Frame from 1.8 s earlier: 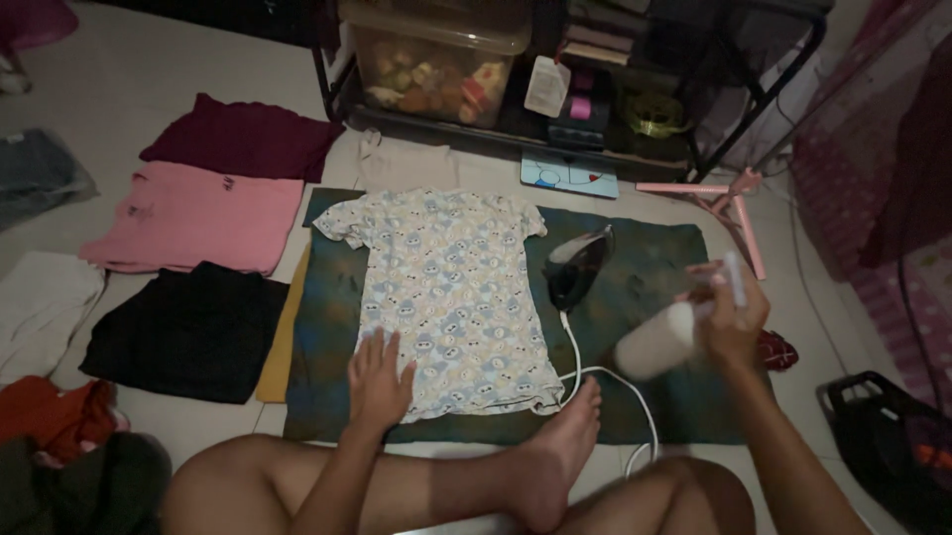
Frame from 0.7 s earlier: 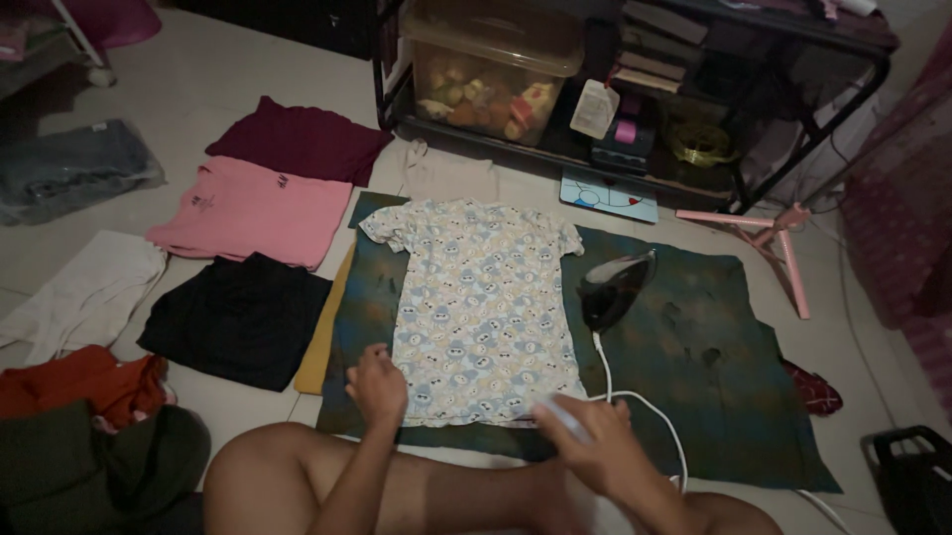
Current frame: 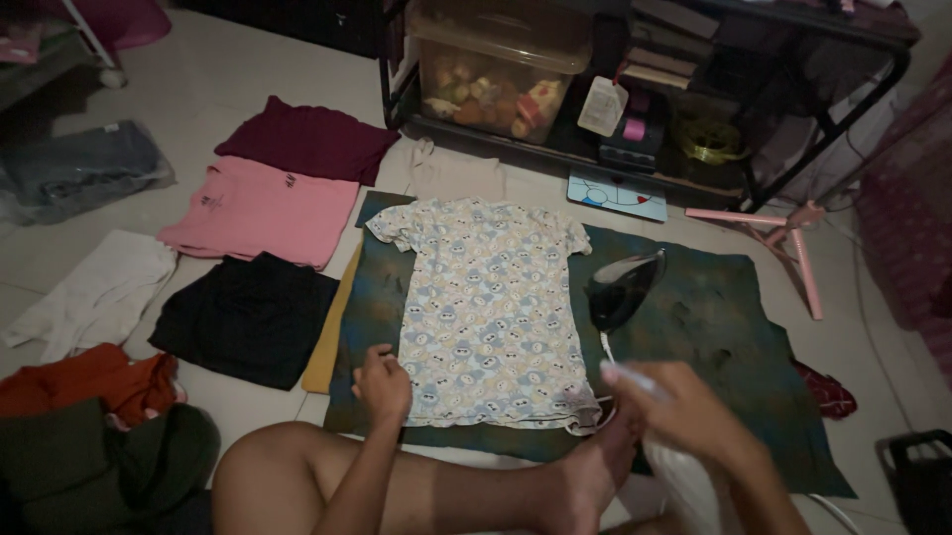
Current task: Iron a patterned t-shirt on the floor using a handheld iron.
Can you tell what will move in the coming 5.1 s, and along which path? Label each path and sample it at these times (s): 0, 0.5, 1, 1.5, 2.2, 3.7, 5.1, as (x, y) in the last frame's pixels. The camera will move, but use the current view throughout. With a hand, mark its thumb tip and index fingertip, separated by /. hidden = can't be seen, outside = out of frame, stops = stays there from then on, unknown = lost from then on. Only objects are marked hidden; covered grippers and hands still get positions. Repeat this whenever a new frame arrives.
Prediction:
black corded iron: (625, 288) (625, 288) (625, 288) (625, 288) (625, 288) (530, 283) (481, 348)
white spray bottle: (678, 461) (760, 364) (723, 359) (739, 361) (703, 343) (703, 325) (703, 325)
left hand: (390, 361)/(388, 349) (397, 362)/(389, 350) (401, 362)/(390, 350) (403, 362)/(394, 350) (407, 360)/(397, 345) (400, 322)/(392, 325) (397, 377)/(382, 356)
right hand: (625, 361)/(617, 374) (821, 323)/(814, 330) (728, 351)/(782, 349) (746, 308)/(729, 280) (728, 315)/(749, 302) (528, 270)/(550, 283) (468, 342)/(490, 338)

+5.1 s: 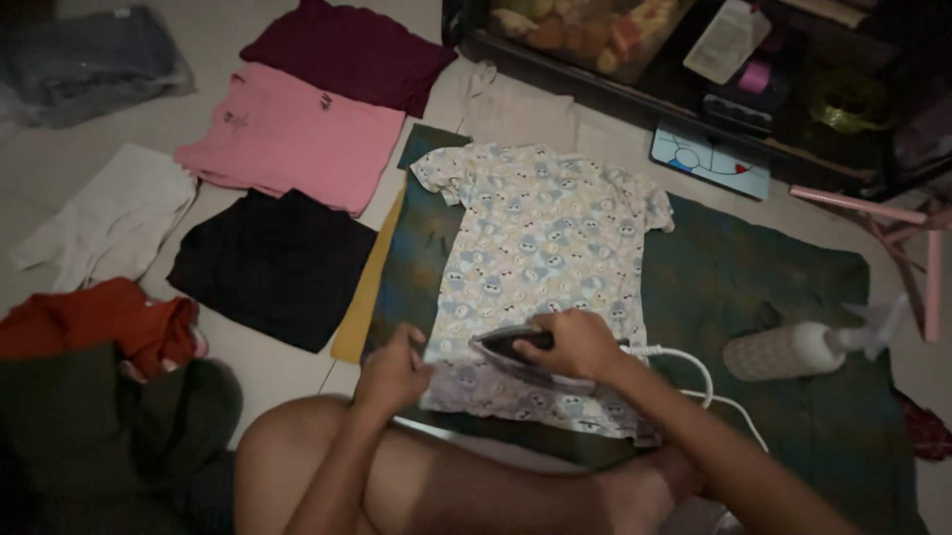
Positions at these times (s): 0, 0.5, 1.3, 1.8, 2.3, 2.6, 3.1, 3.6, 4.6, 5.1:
black corded iron: (538, 357) (499, 384) (566, 360) (594, 358) (593, 345) (588, 382) (556, 404) (566, 287) (552, 225) (539, 264)
left hand: (432, 366)/(416, 338) (423, 393)/(410, 395) (412, 393)/(402, 395) (597, 467)/(594, 460) (680, 468)/(681, 462) (638, 506)/(638, 488) (462, 375)/(449, 371) (447, 244)/(435, 245) (426, 139)/(416, 143) (460, 209)/(447, 215)
right hand: (521, 342)/(545, 336) (481, 371)/(521, 374) (532, 344)/(572, 347) (570, 340)/(609, 343) (569, 326)/(605, 331) (559, 374)/(594, 366) (537, 405)/(570, 390) (541, 283)/(570, 282) (529, 225)/(556, 230) (512, 258)/(535, 263)

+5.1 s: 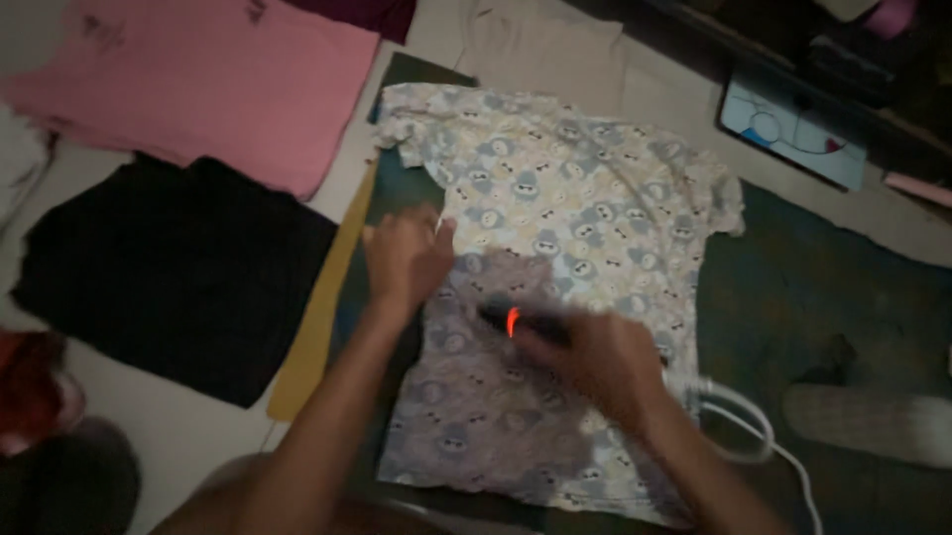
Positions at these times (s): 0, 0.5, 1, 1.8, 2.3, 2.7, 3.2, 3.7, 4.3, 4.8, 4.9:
black corded iron: (558, 342) (589, 218) (601, 347) (583, 320) (579, 394) (634, 272) (597, 332) (547, 429) (531, 418) (557, 297) (553, 337)
left hand: (451, 235)/(432, 241) (446, 235)/(433, 246) (450, 302)/(422, 289) (421, 360)/(396, 368) (416, 365)/(393, 368) (419, 373)/(388, 374) (416, 371)/(370, 388) (413, 297)/(398, 306) (388, 459)/(367, 439) (377, 464)/(360, 447) (372, 462)/(355, 446)
right hand: (521, 335)/(551, 331) (562, 190)/(610, 214) (573, 354)/(601, 345) (553, 327)/(581, 311) (552, 398)/(586, 375) (611, 246)/(656, 273) (561, 333)/(591, 322) (515, 430)/(540, 400) (498, 422)/(530, 401) (526, 287)/(579, 296) (522, 339)/(569, 350)

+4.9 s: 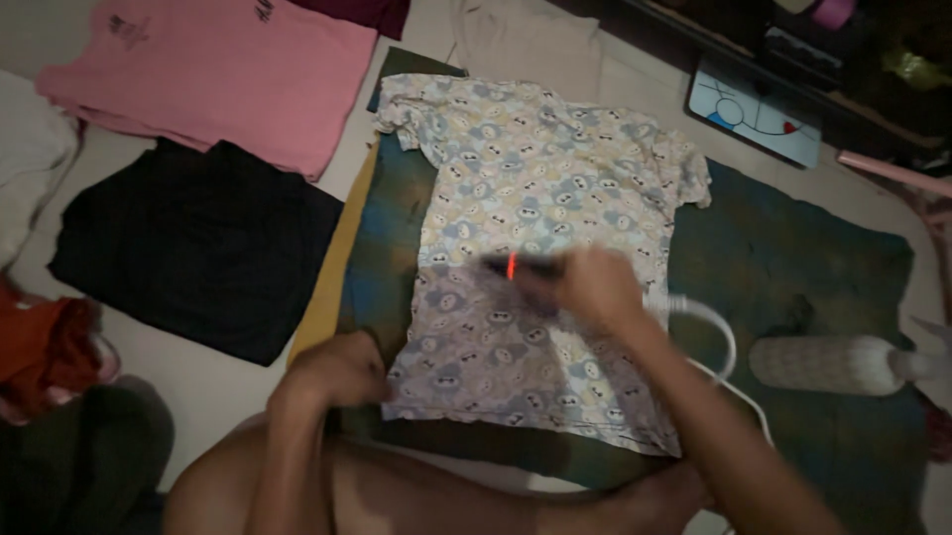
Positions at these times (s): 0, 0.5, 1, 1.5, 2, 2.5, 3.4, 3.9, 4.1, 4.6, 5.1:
black corded iron: (547, 282) (605, 256) (570, 287) (543, 177) (521, 142) (474, 159) (603, 192) (651, 166) (633, 198) (611, 163) (618, 254)
left hand: (387, 398)/(370, 387) (423, 319)/(401, 319) (420, 176)/(399, 188) (413, 39)/(391, 8) (469, 35)/(466, 24) (402, 30)/(391, 18) (559, 78)/(575, 62) (667, 91)/(675, 81) (584, 53)/(573, 41) (560, 35)/(551, 11) (508, 219)/(492, 174)
right hand: (520, 283)/(562, 295) (580, 244)/(619, 261) (547, 285)/(571, 280) (536, 145)/(552, 165) (515, 103)/(522, 142) (463, 101)/(478, 138) (597, 159)/(596, 198) (660, 123)/(652, 164) (640, 150)/(639, 188) (609, 122)/(610, 158) (626, 206)/(626, 242)

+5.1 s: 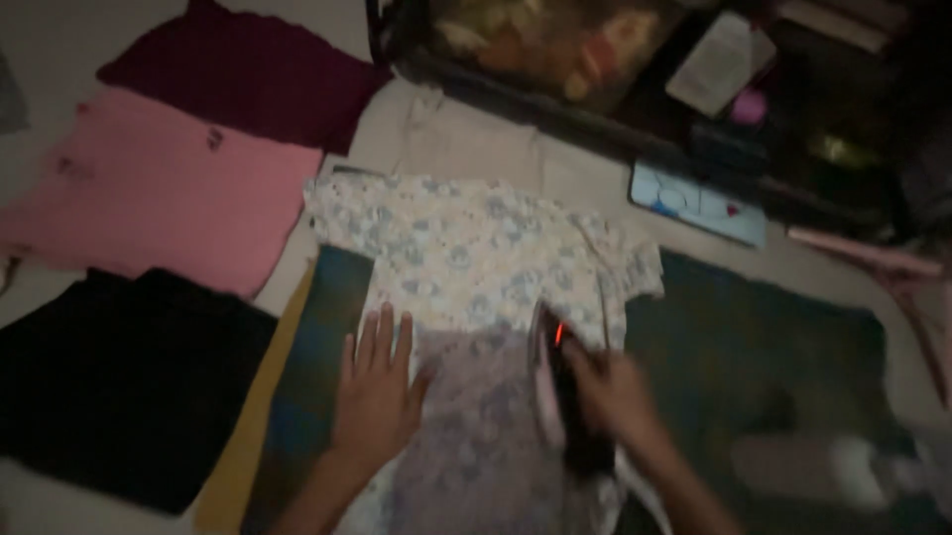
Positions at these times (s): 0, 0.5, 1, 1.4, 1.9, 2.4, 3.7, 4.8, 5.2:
black corded iron: (568, 391) (569, 307) (542, 341) (545, 362) (557, 403) (505, 505) outside (516, 345) (522, 357)
left hand: (435, 371)/(415, 323) outside/(615, 530) (616, 524)/(615, 499) outside (362, 451)/(330, 435) (339, 487)/(315, 497) (307, 381)/(306, 390) (339, 379)/(330, 384) (331, 391)/(312, 399)
right hand: (569, 338)/(576, 375) (545, 278)/(568, 277) (521, 331)/(548, 323) (524, 355)/(559, 356) (538, 392)/(574, 391) (483, 480)/(526, 457) (397, 514)/(450, 485) (501, 345)/(541, 344) (508, 353)/(548, 359)

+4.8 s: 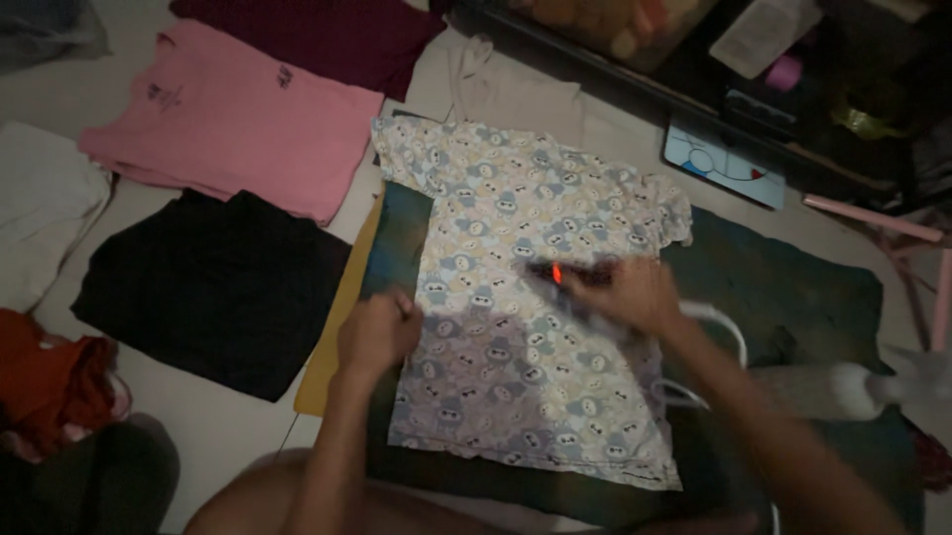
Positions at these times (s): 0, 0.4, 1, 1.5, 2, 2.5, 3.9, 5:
patterned white t-shirt: (535, 297) (535, 297) (535, 297) (535, 297) (569, 332) (585, 375) (508, 278) (510, 317)
black corded iron: (588, 288) (595, 298) (759, 345) (767, 371) (828, 413) stops
left hand: (416, 309)/(405, 314) (412, 319)/(393, 325) (411, 373)/(389, 369) (410, 459)/(371, 450) (485, 471)/(475, 460) (470, 453)/(439, 381) (384, 443)/(393, 426) (425, 498)/(421, 472)
right hand: (568, 288)/(599, 291) (577, 295)/(607, 304) (768, 376)/(774, 359) (742, 391)/(782, 382) outside outside (670, 467)/(660, 435) (664, 501)/(674, 476)

